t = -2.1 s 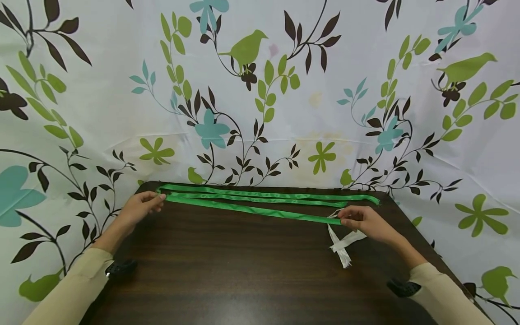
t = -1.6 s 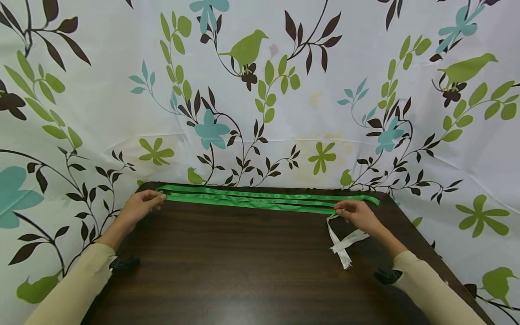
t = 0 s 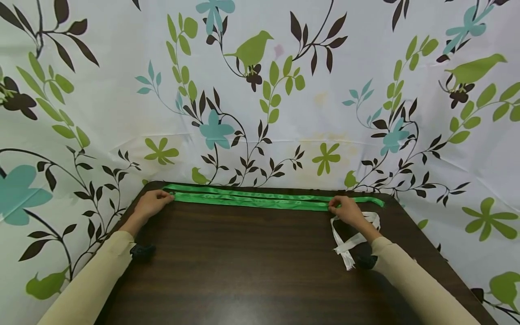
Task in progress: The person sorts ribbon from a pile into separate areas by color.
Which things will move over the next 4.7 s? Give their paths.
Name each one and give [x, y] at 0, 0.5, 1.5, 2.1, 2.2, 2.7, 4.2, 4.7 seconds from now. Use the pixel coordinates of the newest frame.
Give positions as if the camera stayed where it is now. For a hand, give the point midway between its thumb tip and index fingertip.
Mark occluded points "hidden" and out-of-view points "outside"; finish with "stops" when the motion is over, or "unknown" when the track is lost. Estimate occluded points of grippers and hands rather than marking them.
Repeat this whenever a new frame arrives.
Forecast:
white satin ribbon: [351, 243] [351, 243] [351, 243] [351, 243] [351, 243] [351, 243] [333, 251] [320, 258]
left hand: [165, 198] [164, 197] [181, 194] [218, 205] [230, 208] [264, 216] [316, 253] [314, 256]
right hand: [330, 209] [329, 209] [347, 212] [355, 229] [358, 233] [359, 243] [338, 259] [321, 264]

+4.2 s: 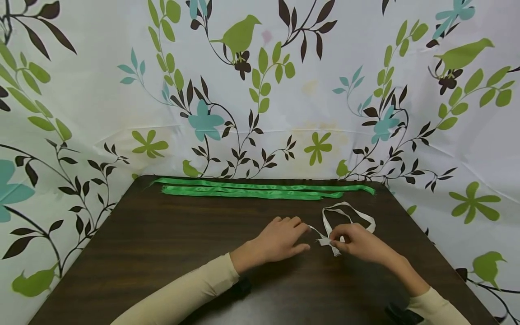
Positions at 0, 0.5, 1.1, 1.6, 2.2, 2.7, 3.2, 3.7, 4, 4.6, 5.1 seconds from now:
white satin ribbon: [325, 240] [312, 247] [299, 249] [295, 245] [287, 237] [269, 226] [252, 217] [248, 212] [245, 209] [235, 206] [233, 210]
left hand: [308, 242] [306, 245] [283, 253] [254, 237] [219, 223] [194, 211] [173, 200] [156, 196] [151, 198] [142, 200] [143, 203]
right hand: [330, 247] [313, 253] [301, 255] [302, 252] [313, 250] [320, 245] [324, 241] [332, 235] [334, 226] [317, 215] [315, 218]

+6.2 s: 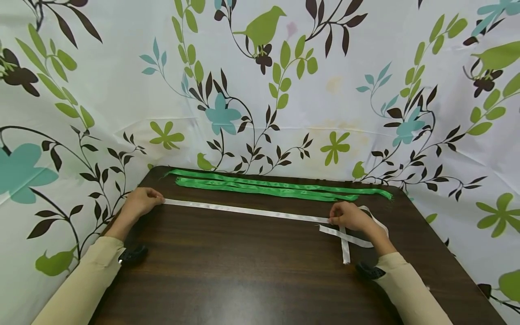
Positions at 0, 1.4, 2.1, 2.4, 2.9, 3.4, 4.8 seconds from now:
white satin ribbon: [367, 244] [363, 243] [344, 250] [340, 256] [300, 267] [294, 267] [294, 247]
left hand: [155, 201] [188, 194] [209, 213] [228, 233] [257, 262] [258, 261] [218, 224]
right hand: [330, 223] [336, 237] [325, 245] [310, 249] [276, 265] [273, 265] [300, 256]

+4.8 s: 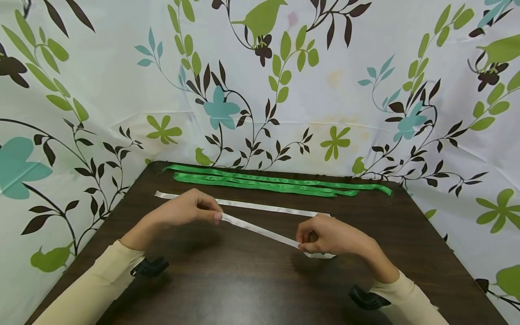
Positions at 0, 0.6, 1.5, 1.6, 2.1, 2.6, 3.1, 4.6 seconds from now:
white satin ribbon: [294, 244] [294, 240] [297, 254] [295, 261] [281, 266] [277, 254] [271, 237] [263, 214]
left hand: [217, 220] [210, 206] [243, 234] [251, 245] [265, 273] [254, 256] [239, 230] [193, 194]
right hand: [299, 253] [302, 249] [288, 254] [283, 259] [277, 272] [283, 261] [295, 252] [330, 238]

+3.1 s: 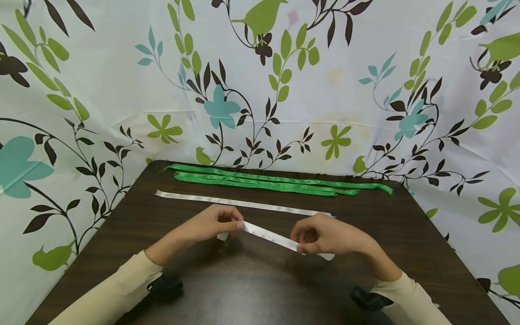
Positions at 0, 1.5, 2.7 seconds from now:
white satin ribbon: [271, 237] [263, 214] [254, 214]
left hand: [240, 229] [193, 193] [170, 200]
right hand: [295, 251] [330, 238] [348, 229]

